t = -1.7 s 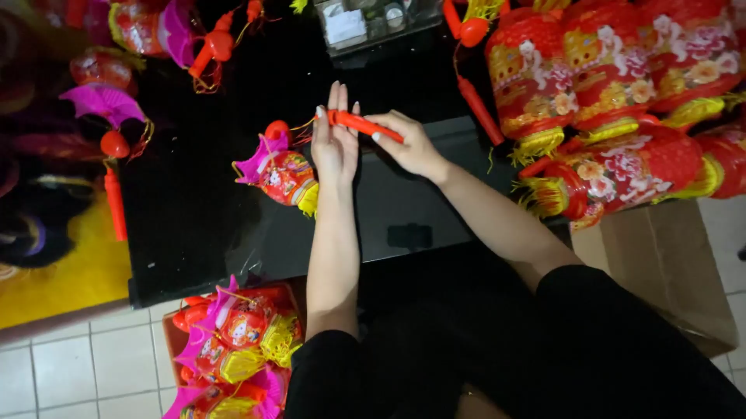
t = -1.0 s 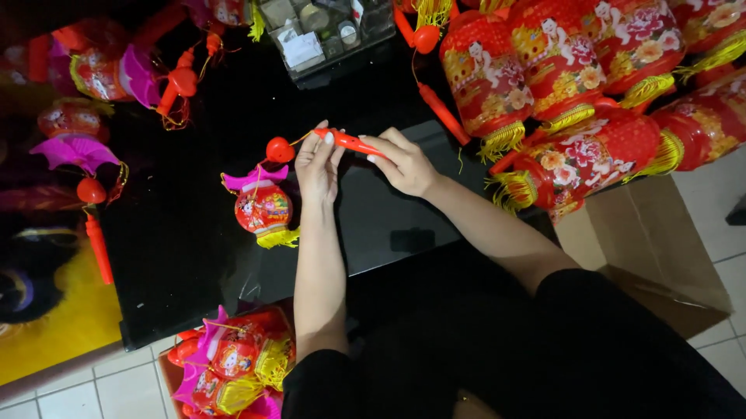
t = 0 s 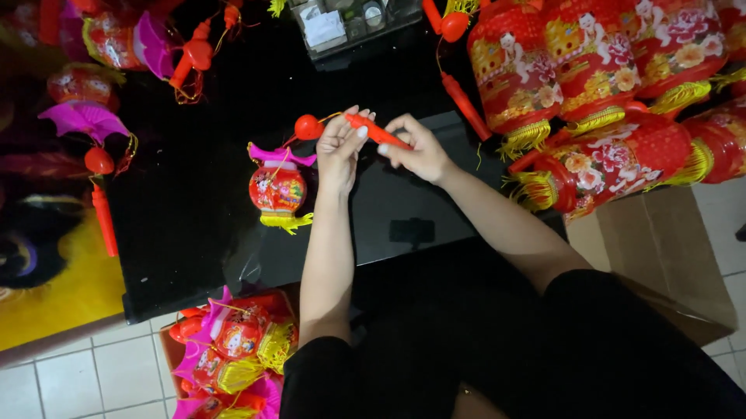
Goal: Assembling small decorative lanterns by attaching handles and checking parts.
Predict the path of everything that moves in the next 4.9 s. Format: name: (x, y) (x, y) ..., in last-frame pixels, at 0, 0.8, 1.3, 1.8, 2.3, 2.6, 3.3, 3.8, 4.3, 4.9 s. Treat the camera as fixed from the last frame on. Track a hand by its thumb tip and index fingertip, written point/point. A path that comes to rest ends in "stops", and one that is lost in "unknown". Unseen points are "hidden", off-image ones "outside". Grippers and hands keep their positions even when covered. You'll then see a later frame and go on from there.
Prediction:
small red lantern with pink roof: (279, 186) (282, 181) (283, 181) (282, 180) (283, 180) (282, 180) (283, 180) (313, 154) (366, 174) (376, 211)
red plastic lantern handle tube: (378, 133) (386, 142) (391, 146) (380, 135) (387, 152) (382, 148) (381, 140) (411, 139) (402, 162) (437, 198)
left hand: (367, 130)/(356, 108) (370, 131)/(360, 108) (374, 136)/(365, 112) (372, 131)/(359, 113) (376, 135)/(371, 119) (377, 134)/(369, 122) (379, 132)/(373, 120) (305, 153)/(265, 130) (378, 193)/(356, 168) (402, 249)/(375, 199)
right hand: (382, 149)/(385, 133) (391, 132)/(380, 143) (395, 131)/(384, 160) (384, 147)/(381, 131) (382, 145)/(375, 154) (378, 141)/(377, 165) (384, 139)/(382, 153) (401, 124)/(394, 126) (399, 142)/(388, 145) (424, 211)/(421, 191)

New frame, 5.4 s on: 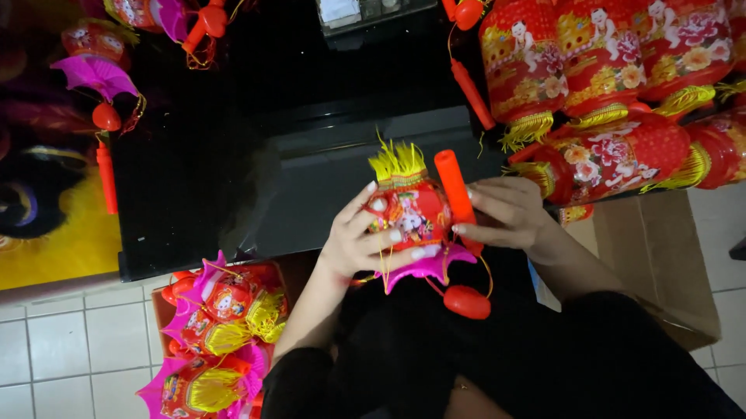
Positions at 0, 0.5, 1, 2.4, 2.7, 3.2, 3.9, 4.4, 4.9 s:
small red lantern with pink roof: (408, 219) (401, 195) (333, 158) (296, 137) stops
red plastic lantern handle tube: (457, 198) (459, 173) (427, 138) (404, 121) (397, 114) (404, 116) (409, 119) stops
left hand: (416, 238)/(423, 261) (400, 224)/(391, 182) (341, 161)/(315, 159) (382, 104)/(386, 97) (377, 103)/(383, 92) (376, 101)/(381, 94) stops
right hand: (471, 230)/(454, 234) (444, 189)/(443, 171) (427, 117)/(407, 123) (410, 135)/(408, 119) (425, 120)/(415, 141) (426, 121)/(418, 137) (415, 131)/(427, 117) (413, 134)/(422, 123) (414, 133)/(421, 124)

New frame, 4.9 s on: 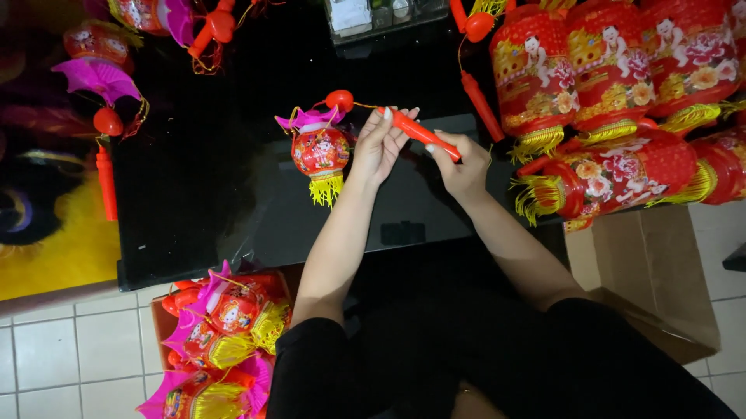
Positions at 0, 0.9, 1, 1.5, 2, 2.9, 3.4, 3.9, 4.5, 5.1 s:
small red lantern with pink roof: (321, 149) (321, 149) (321, 149) (321, 149) (321, 149) (321, 149) (301, 150) stops
red plastic lantern handle tube: (422, 134) (415, 133) (443, 118) (423, 112) (447, 101) (390, 117) (391, 121) (386, 119) (378, 111) (389, 112)
blue and white battery: hidden (380, 143) (383, 144) (398, 115) (409, 98) stops
left hand: (388, 111)/(394, 109) (372, 102)/(385, 124) (373, 99)/(382, 119) (375, 97)/(377, 101) (403, 115)/(392, 108) (355, 99)/(361, 103) (359, 99)/(361, 97) (360, 98)/(358, 88) (360, 97)/(357, 83) (366, 105)/(359, 83)
right hand: (429, 144)/(436, 135) (399, 131)/(403, 130) (424, 111)/(422, 124) (412, 120)/(413, 108) (434, 94)/(433, 78) (393, 131)/(391, 123) (397, 131)/(401, 123) (399, 132)/(400, 121) (402, 124)/(394, 117) (418, 107)/(411, 125)

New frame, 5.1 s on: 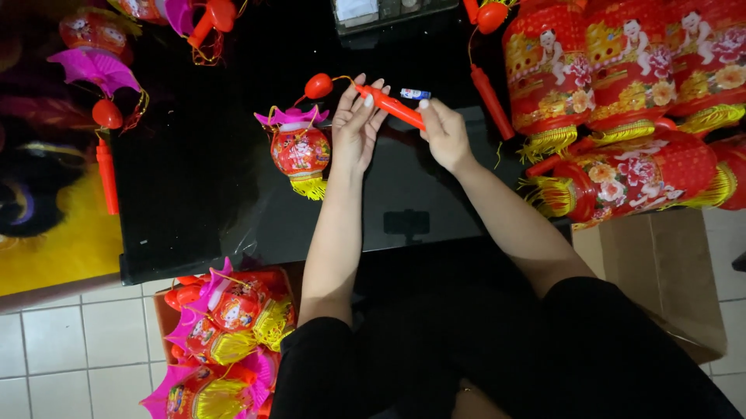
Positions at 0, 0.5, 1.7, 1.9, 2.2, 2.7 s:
red plastic lantern handle tube: (394, 108) (389, 104) (402, 113) (394, 107) (401, 114) (409, 125)
left hand: (370, 101)/(364, 77) (374, 97)/(371, 80) (390, 106)/(385, 87) stops
right hand: (425, 103)/(417, 121) (409, 116)/(410, 123) (394, 131)/(407, 107) (407, 119)/(400, 114) (398, 128)/(408, 114) (413, 107)/(404, 127)

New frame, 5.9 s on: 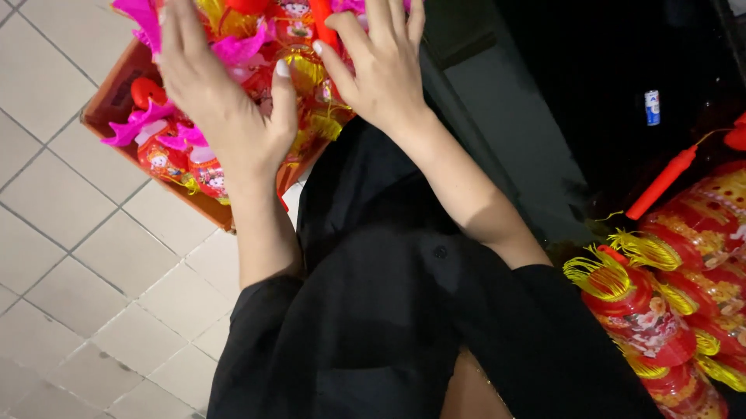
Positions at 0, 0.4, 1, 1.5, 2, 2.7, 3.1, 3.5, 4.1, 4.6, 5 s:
small red lantern with pink roof: (239, 29) outside stops
red plastic lantern handle tube: (325, 21) (365, 18) stops
small red lantern with pink roof and handle: hidden hidden hidden hidden hidden hidden outside outside outside (732, 209) (702, 164)
left hand: (278, 64)/(184, 7) (337, 51)/(271, 16) unknown
right hand: (319, 38)/(335, 27) (505, 13)/outside (681, 36)/(678, 31) (651, 35)/(659, 26) (678, 21)/(695, 12) (617, 98)/(640, 88) (674, 229)/(667, 226) outside outside outside outside

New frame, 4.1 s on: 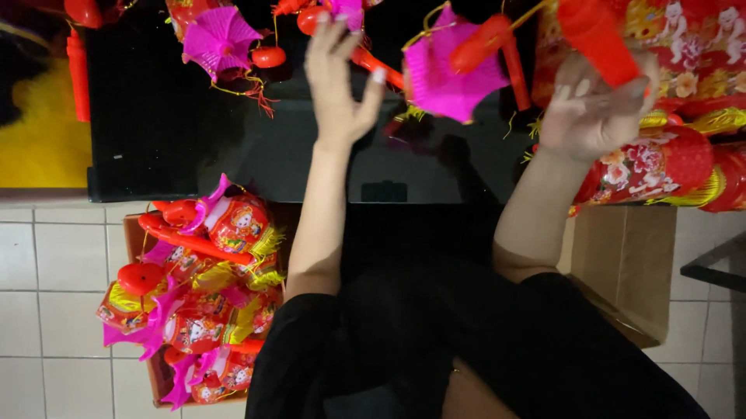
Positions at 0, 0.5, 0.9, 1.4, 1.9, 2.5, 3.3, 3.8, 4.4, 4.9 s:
small red lantern with pink roof and handle: (452, 72) (473, 138) (458, 103) (420, 54) (399, 45) (425, 51) (419, 37) (427, 34) (416, 46) (421, 32)
small red lantern with pink roof and handle: (344, 12) outside outside stops
left hand: (381, 71)/(361, 30) (367, 32)/(357, 10) (423, 97)/(442, 39) (409, 81)/(403, 34) (395, 74)/(359, 6) (421, 95)/(409, 34) (409, 62)/(402, 65) (416, 81)/(401, 103) (377, 104)/(394, 100) (335, 77)/(347, 57)
right hand: (641, 85)/(618, 63) (596, 44)/(579, 19) (507, 19)/(485, 20) (509, 23)/(495, 6) (453, 81)/(445, 48) (444, 69)/(443, 32) (418, 81)/(440, 16) (431, 76)/(446, 8) (420, 89)/(434, 27) (418, 73)/(450, 8)

